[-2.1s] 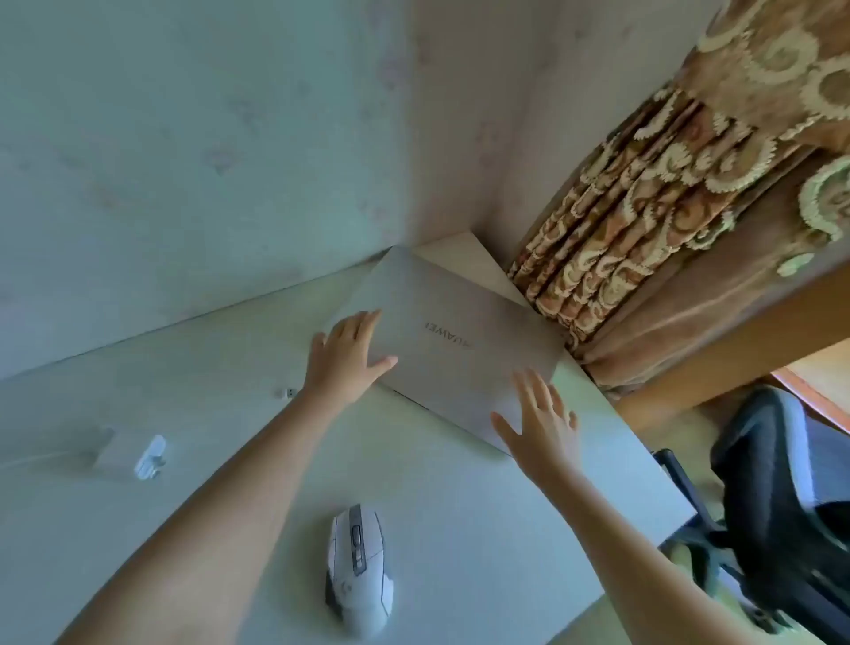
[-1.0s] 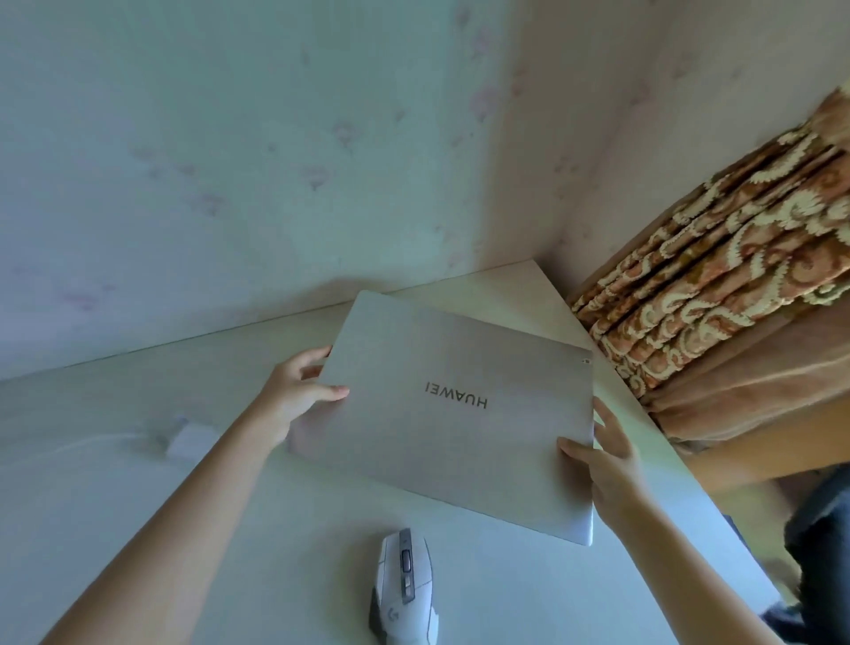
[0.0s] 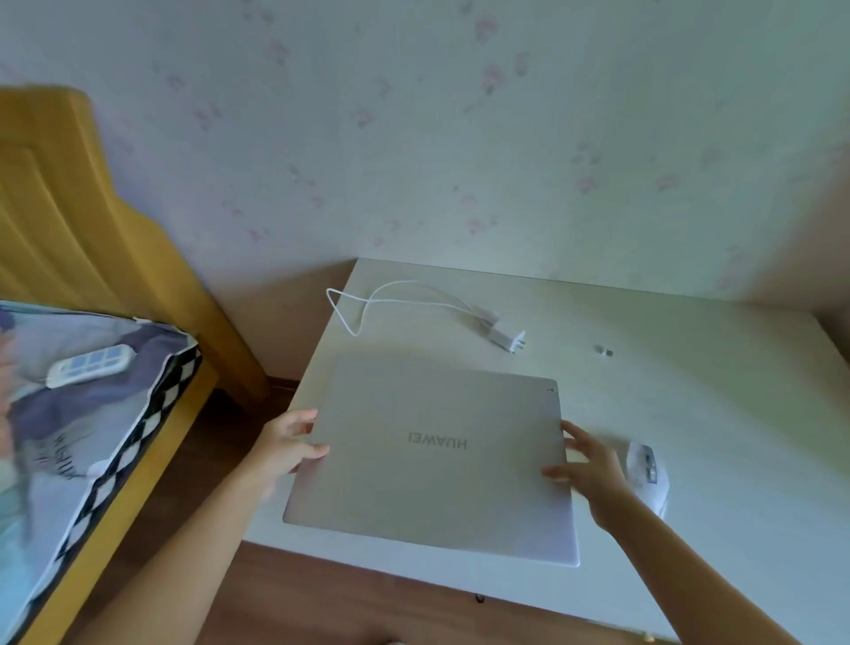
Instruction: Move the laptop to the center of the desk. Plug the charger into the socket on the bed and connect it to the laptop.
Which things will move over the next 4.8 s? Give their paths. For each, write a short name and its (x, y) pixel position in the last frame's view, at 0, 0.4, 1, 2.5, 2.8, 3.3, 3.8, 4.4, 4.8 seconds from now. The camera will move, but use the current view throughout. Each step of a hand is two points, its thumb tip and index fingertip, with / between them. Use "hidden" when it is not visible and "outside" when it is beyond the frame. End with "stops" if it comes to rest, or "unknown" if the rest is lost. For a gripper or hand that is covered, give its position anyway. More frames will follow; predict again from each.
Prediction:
silver Huawei laptop: (437, 451) (432, 456) (437, 458) (420, 457) stops
white charger with cable: (506, 336) (506, 336) (506, 336) (511, 344) (507, 350) (449, 307) (409, 321) (377, 337) (174, 337)
left hand: (329, 449)/(320, 414) (321, 443)/(322, 408) (317, 437)/(324, 402) (497, 341)/(520, 322) (502, 357)/(522, 327) (456, 307)/(453, 284) (407, 318)/(406, 298) (362, 327)/(369, 305) (156, 324)/(169, 312)
right hand: (547, 481)/(553, 425) (516, 486)/(534, 438) (512, 483)/(534, 439) (536, 364)/(541, 335) (541, 369)/(532, 336) (485, 368)/(481, 339) (416, 350)/(415, 320) (397, 315)/(395, 313) (232, 281)/(233, 283)

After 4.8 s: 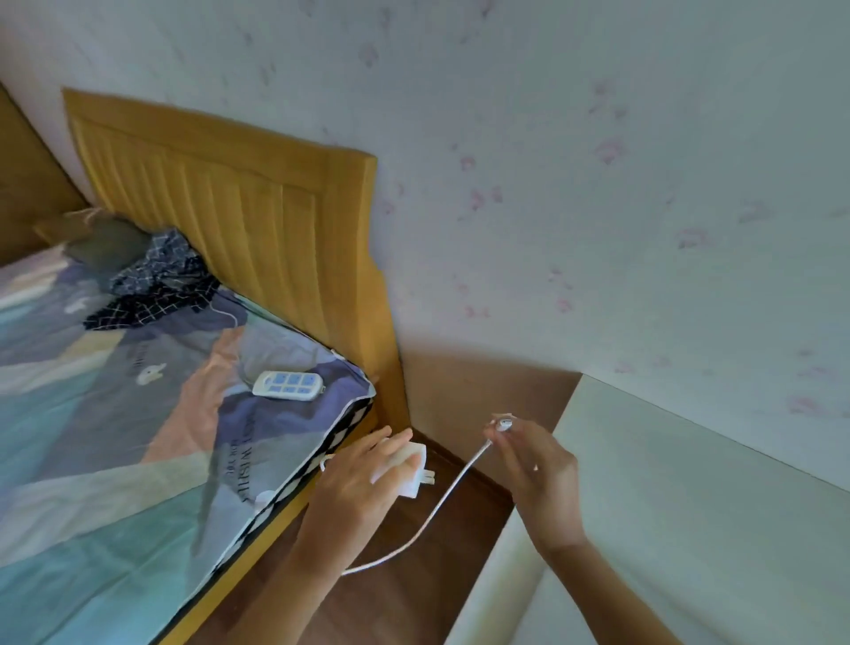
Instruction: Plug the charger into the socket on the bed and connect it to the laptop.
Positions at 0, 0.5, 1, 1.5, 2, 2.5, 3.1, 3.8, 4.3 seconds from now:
white charger with cable: (406, 471) (211, 426) (265, 391) (277, 379) (305, 384) (307, 385) (312, 382) (302, 396) (299, 392)
left hand: (405, 469)/(417, 451) (192, 429)/(213, 401) (271, 401)/(286, 382) (277, 374)/(279, 373) (300, 386)/(303, 388) (301, 389)/(310, 377) (296, 398)/(306, 376) (294, 416)/(305, 393) (286, 384)/(301, 365)
right hand: (496, 433)/(492, 431) (301, 447)/(276, 403) (314, 404)/(302, 392) (298, 382)/(288, 379) (299, 381)/(303, 383) (305, 382)/(307, 389) (309, 381)/(311, 380) (296, 392)/(300, 395) (291, 378)/(306, 384)

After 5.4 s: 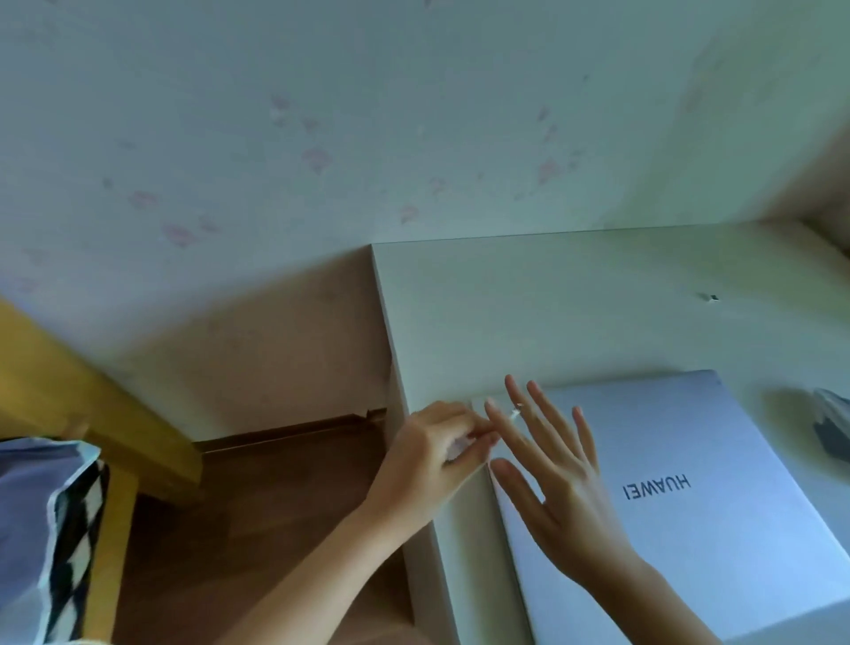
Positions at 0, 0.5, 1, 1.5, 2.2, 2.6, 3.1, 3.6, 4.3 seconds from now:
white charger with cable: (485, 428) (448, 431) (460, 438) (461, 423) (459, 420) (464, 425) (472, 424) stops
left hand: (497, 435)/(497, 433) (431, 435)/(451, 423) (428, 431)/(448, 426) (424, 416)/(441, 415) (425, 411)/(438, 411) (420, 413)/(438, 413) (433, 416)/(448, 415) (429, 420)/(444, 417) (431, 428)/(446, 424)
right hand: (499, 455)/(489, 399) (489, 427)/(484, 373) (483, 422)/(479, 373) (485, 421)/(480, 378) (475, 424)/(498, 410) (482, 419)/(511, 403) (485, 414)/(519, 397) (487, 411)/(524, 394) (484, 420)/(521, 401)

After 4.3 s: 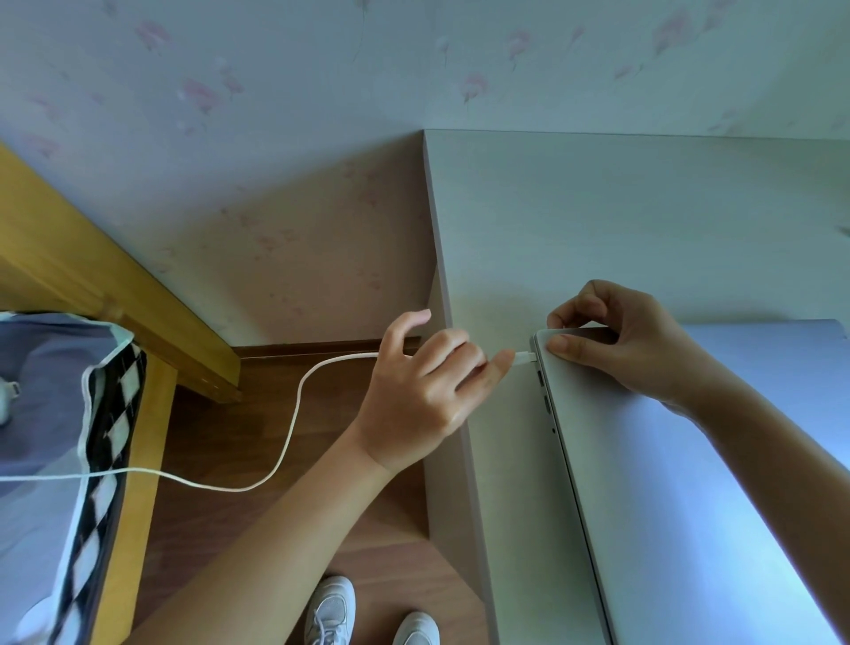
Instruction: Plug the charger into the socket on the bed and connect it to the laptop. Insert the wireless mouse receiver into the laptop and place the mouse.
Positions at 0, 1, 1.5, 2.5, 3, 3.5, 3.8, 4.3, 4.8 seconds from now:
silver Huawei laptop: (760, 473) (740, 465) (742, 464) (742, 464) (742, 464) (742, 464) (742, 464) (742, 464) (734, 462)
white charger with cable: (518, 358) (512, 355) (326, 396) stops
left hand: (483, 340)/(500, 340) (481, 332)/(500, 339) (566, 384)/(577, 325) outside outside outside outside outside/(842, 330) outside/(845, 336)
right hand: (547, 342)/(602, 322) (531, 342)/(577, 329) (651, 395)/(651, 336) outside outside outside/(848, 224) outside outside outside

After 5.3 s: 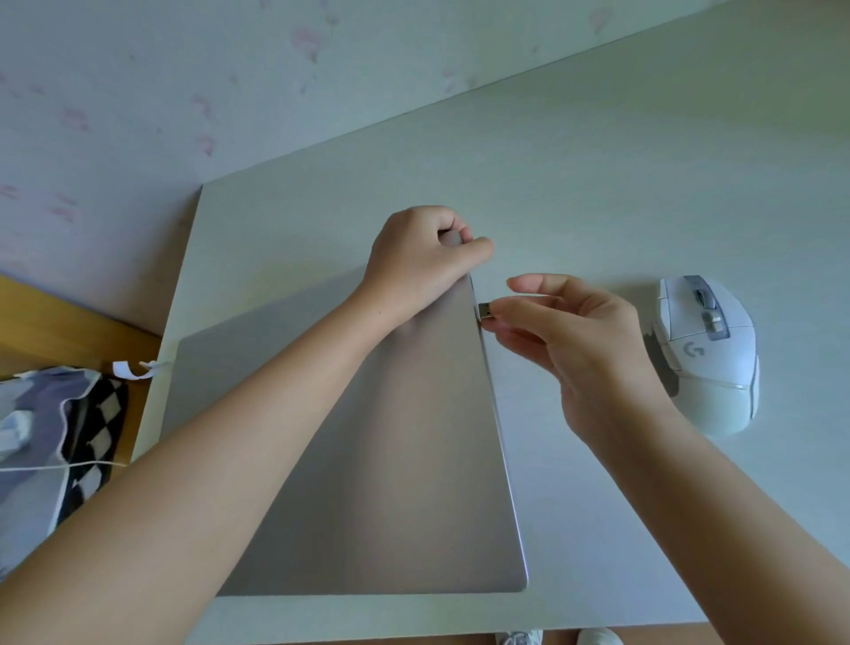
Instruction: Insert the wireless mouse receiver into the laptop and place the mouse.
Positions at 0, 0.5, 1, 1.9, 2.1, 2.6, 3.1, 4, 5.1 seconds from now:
silver Huawei laptop: (332, 419) (334, 419) (335, 429) (315, 429) stops
small USB mouse receiver: (486, 311) (490, 286) (489, 302) hidden hidden hidden hidden hidden hidden
white wireless mouse: (707, 354) (707, 354) (707, 354) (707, 354) (685, 334) (576, 345) (602, 316) (560, 337) (556, 331)
left hand: (485, 245)/(461, 261) (473, 221)/(469, 261) (484, 233)/(470, 274) (492, 339)/(469, 297) (505, 359)/(478, 308) (503, 357)/(481, 306) (600, 271)/(546, 196) (486, 343)/(463, 305) (468, 393)/(450, 343)
right hand: (494, 309)/(509, 286) (499, 285)/(514, 260) (502, 296)/(493, 275) (632, 366)/(628, 304) (671, 370)/(653, 332) (555, 337)/(543, 294) (605, 277)/(561, 260) (537, 360)/(524, 320) (533, 353)/(546, 308)

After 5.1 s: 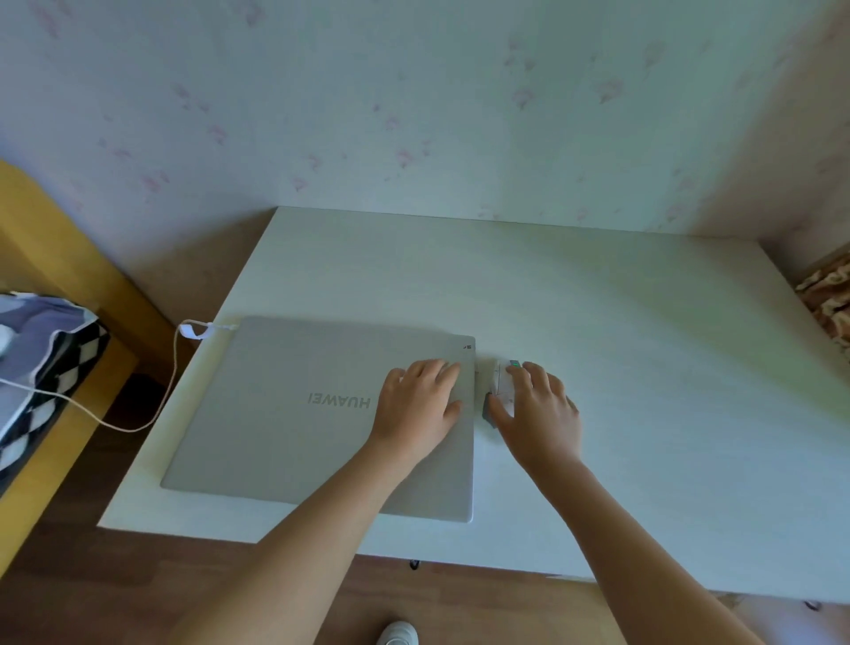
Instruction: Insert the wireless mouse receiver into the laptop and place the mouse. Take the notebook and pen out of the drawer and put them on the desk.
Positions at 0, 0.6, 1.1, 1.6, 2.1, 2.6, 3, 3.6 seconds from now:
left hand: (451, 410)/(449, 376) (455, 409)/(455, 367) (400, 520)/(427, 465) unknown
right hand: (499, 395)/(512, 373) (546, 417)/(554, 373) (559, 619)/(598, 526) unknown

